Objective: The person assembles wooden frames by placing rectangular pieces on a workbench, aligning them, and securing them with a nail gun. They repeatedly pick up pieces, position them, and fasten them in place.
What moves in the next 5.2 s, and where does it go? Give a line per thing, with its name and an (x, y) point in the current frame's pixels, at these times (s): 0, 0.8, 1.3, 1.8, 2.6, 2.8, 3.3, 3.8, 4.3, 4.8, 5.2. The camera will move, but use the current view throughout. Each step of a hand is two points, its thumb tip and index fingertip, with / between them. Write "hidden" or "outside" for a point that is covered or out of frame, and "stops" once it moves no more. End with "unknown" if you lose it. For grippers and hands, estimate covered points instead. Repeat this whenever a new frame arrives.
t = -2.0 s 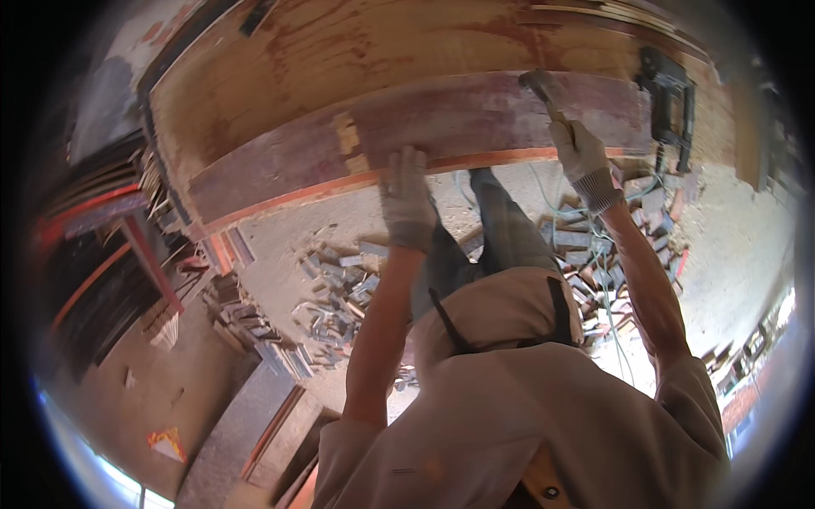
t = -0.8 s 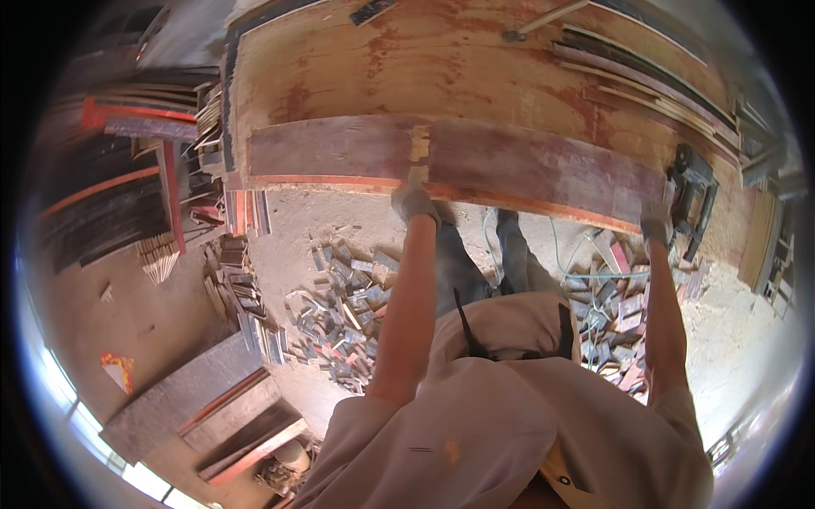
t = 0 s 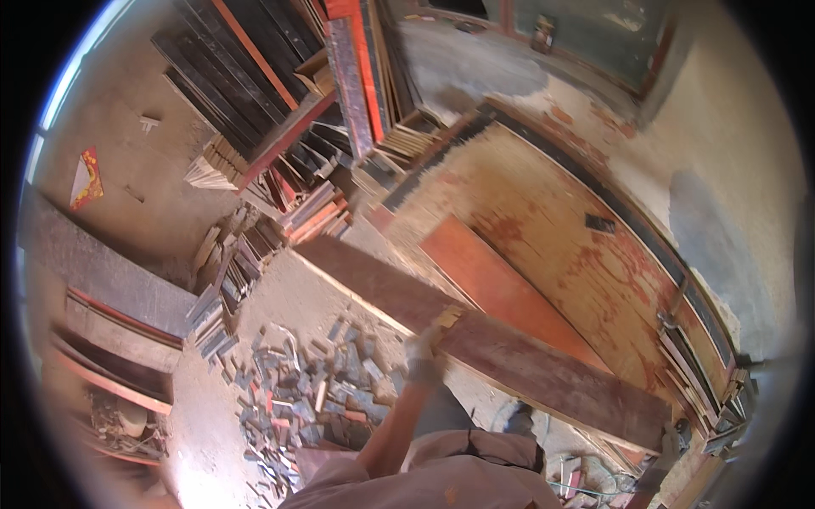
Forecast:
purple-and-red plank with tan patch: (484, 346) (372, 175) (338, 98) (352, 74) stops
orange plank with purple underside: (516, 299) (516, 299) (516, 299) (516, 299) (516, 299) (516, 299) (573, 380) (570, 402) (580, 399) (569, 401) (569, 401)
long black wooden strip: hidden hidden hidden hidden hidden hidden (686, 366) (686, 366) (687, 370) (695, 358) (662, 402)
left hand: (435, 327)/(439, 330) (328, 198)/(338, 196) (322, 129)/(329, 131) (298, 193)/(301, 198) (471, 313)/(484, 305) (519, 349)/(543, 335) (602, 417)/(628, 399) (597, 416)/(620, 390) (640, 412)/(660, 384) (680, 353)/(692, 334) (607, 363)/(595, 355)
right hand: (666, 437)/(666, 426) (345, 82)/(371, 42) (296, 51)/(301, 43) (347, 89)/(353, 84) (370, 425)/(370, 419) (406, 452)/(405, 446) (559, 498)/(556, 496) (683, 397)/(686, 392) (689, 375)/(690, 373) (698, 353)/(695, 351) (689, 428)/(698, 416)

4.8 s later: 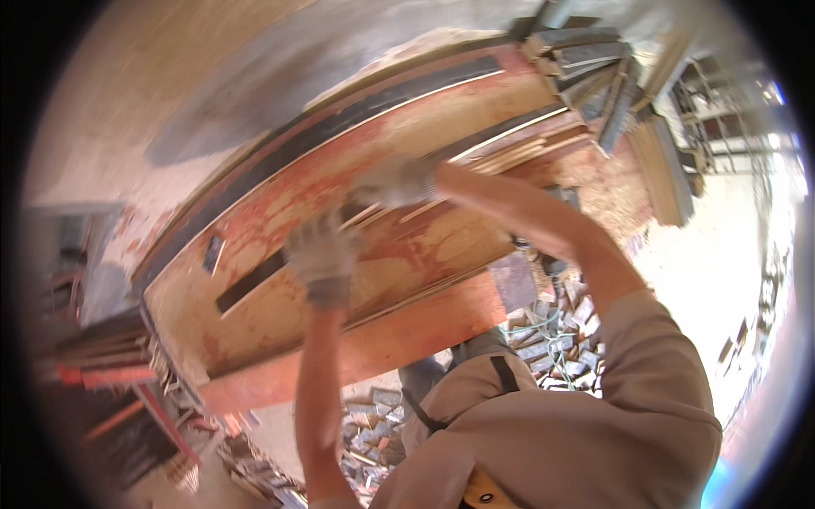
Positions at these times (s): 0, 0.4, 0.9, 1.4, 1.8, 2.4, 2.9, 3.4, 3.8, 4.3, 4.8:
long black wooden strip: (382, 197) (402, 300) (369, 329) (361, 332) (367, 332) (370, 335) (370, 335) (371, 338) (365, 335) stops
black tape measure: (521, 236) (521, 236) (521, 236) (521, 236) (525, 232) (563, 242) (532, 293) (538, 296) (552, 251) (540, 254) (533, 252)
left hand: (349, 240)/(328, 211) (298, 374)/(289, 378) (350, 348)/(338, 328) (322, 357)/(312, 338) (369, 347)/(351, 324) (439, 306)/(433, 289) (440, 307)/(434, 287) (470, 317)/(462, 313) (433, 310)/(429, 290) (426, 311)/(422, 291) (422, 312)/(418, 293)
right hand: (364, 205)/(368, 198) (521, 214)/(512, 193) (485, 291)/(480, 271) (508, 265)/(501, 244) (527, 246)/(509, 225) (562, 241)/(549, 225) (523, 305)/(513, 275) (530, 301)/(526, 298) (543, 252)/(549, 252) (530, 253)/(537, 253) (527, 255)/(531, 254)

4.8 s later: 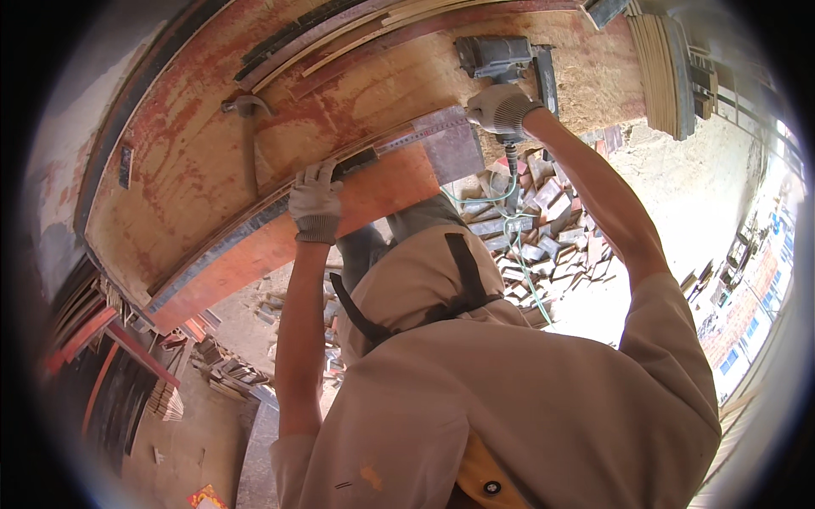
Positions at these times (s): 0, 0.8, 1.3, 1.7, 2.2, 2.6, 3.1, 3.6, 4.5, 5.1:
long black wooden strip: (264, 218) (260, 218) (253, 222) (245, 226) (242, 231) (241, 233) (239, 231) (233, 234) (210, 253) (188, 275)
black tape measure: (481, 112) (464, 93) (430, 72) stops
black pneumatic nail gun: (509, 76) (509, 76) (507, 75) (523, 67) (532, 213) (426, 217) (413, 195) (399, 197) (309, 247) (272, 273)
left hand: (336, 182)/(331, 159) (335, 184)/(330, 161) (344, 187)/(336, 161) (344, 183)/(340, 159) (347, 176)/(345, 158) (351, 175)/(349, 156) (352, 179)/(350, 157) (257, 231)/(249, 212) (265, 224)/(258, 207) (208, 262)/(198, 247)
right hand: (475, 115)/(481, 115) (449, 99)/(461, 95) (476, 77)/(500, 53) (505, 79)/(515, 73) (519, 208)/(520, 226) (437, 205)/(442, 209) (421, 173)/(412, 176) (406, 175)/(419, 186) (310, 223)/(305, 227) (271, 248)/(269, 255)

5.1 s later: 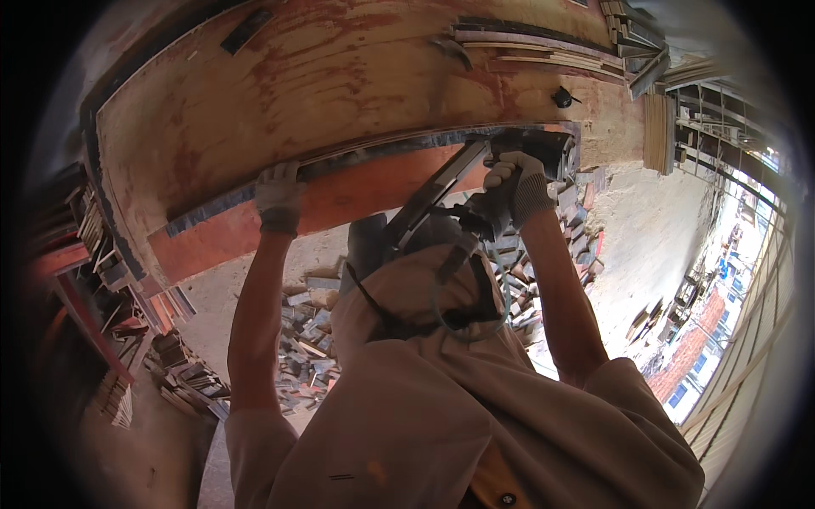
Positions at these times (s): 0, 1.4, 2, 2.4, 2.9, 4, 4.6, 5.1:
orange plank with purple underside: (376, 182) (376, 182) (376, 182) (376, 182) (376, 182) (405, 205) (399, 189) (389, 181)
long black wooden strip: (344, 159) (254, 191) (236, 202) (216, 208) (225, 209) (473, 176) (492, 168) (477, 182)
black pneumatic nail gun: (484, 181) (273, 234) (212, 251) (193, 264) (232, 265) (597, 125) (592, 132) (592, 132)
left hand: (301, 184)/(296, 162) (209, 224)/(200, 204) (199, 229)/(193, 209) (187, 234)/(177, 216) (186, 282)/(165, 277) (334, 199)/(340, 178) (337, 191)/(346, 173) (337, 210)/(335, 195)
right hand: (504, 155)/(503, 159) (284, 206)/(295, 216) (219, 231)/(215, 239) (197, 244)/(197, 250) (240, 236)/(242, 243) (587, 126)/(597, 114) (578, 160)/(560, 157) (570, 138)/(560, 138)

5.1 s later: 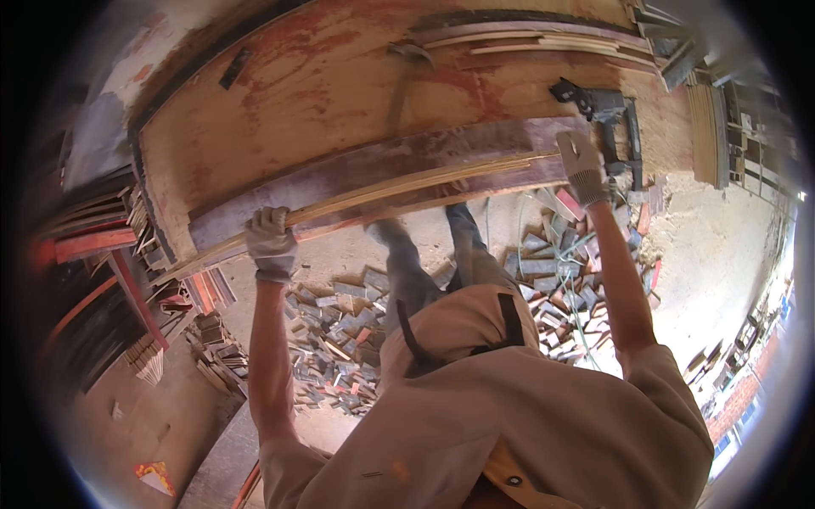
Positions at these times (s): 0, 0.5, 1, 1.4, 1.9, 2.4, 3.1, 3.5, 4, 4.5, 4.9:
claw hammer with wooden handle: (402, 79) (406, 72) (517, 205) (433, 200) (478, 198) (397, 213) (274, 242) (339, 224) (240, 247) (338, 60) (338, 60)
orange plank with purple underside: (382, 195) (342, 213) (391, 192) (389, 185) (384, 186) (339, 195) (352, 192) (324, 205) (321, 207) (347, 194) (315, 244)
long black wooden strip: (369, 193) (299, 222) (359, 199) (366, 195) (358, 199) (272, 231) (260, 239) (240, 247) (236, 245) (280, 226) hidden
left hand: (294, 222)/(286, 209) (312, 222)/(303, 202) (308, 217)/(297, 200) (300, 214)/(290, 200) (306, 217)/(295, 201) (263, 229)/(243, 219) (262, 227)/(227, 207) (256, 229)/(221, 210) (232, 245)/(208, 226) (275, 230)/(266, 213) (233, 311)/(224, 300)
right hand: (560, 134)/(554, 136) (432, 81)/(446, 78) (521, 158)/(502, 164) (423, 197)/(438, 178) (463, 181)/(474, 175) (395, 198)/(416, 181) (286, 235)/(306, 212) (337, 213)/(363, 199) (253, 231)/(257, 232) (466, 128)/(468, 106) (563, 138)/(561, 124)

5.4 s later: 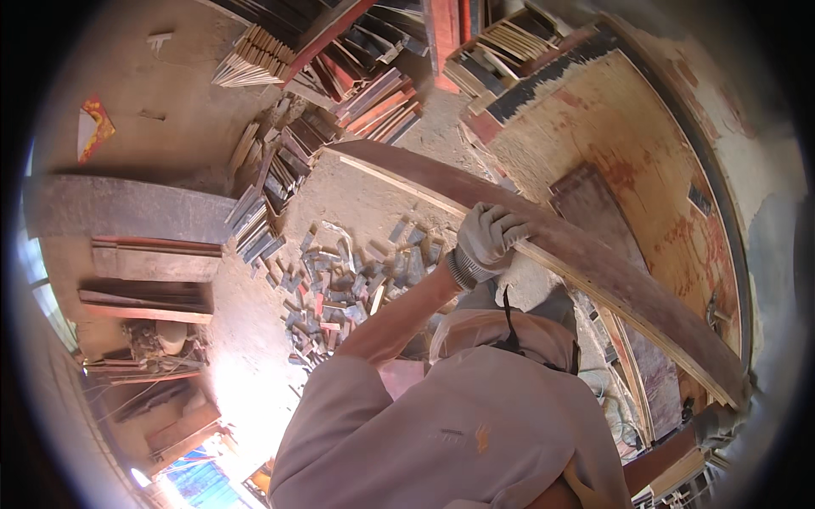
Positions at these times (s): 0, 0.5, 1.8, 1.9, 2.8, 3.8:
orange plank with purple underside: (541, 235) (554, 149) outside outside outside hidden
left hand: (513, 232)/(528, 220) (464, 108)/(466, 84) (375, 101)/(367, 91) (370, 114)/(364, 106) (602, 285)/(624, 276) (707, 345)/(717, 338)

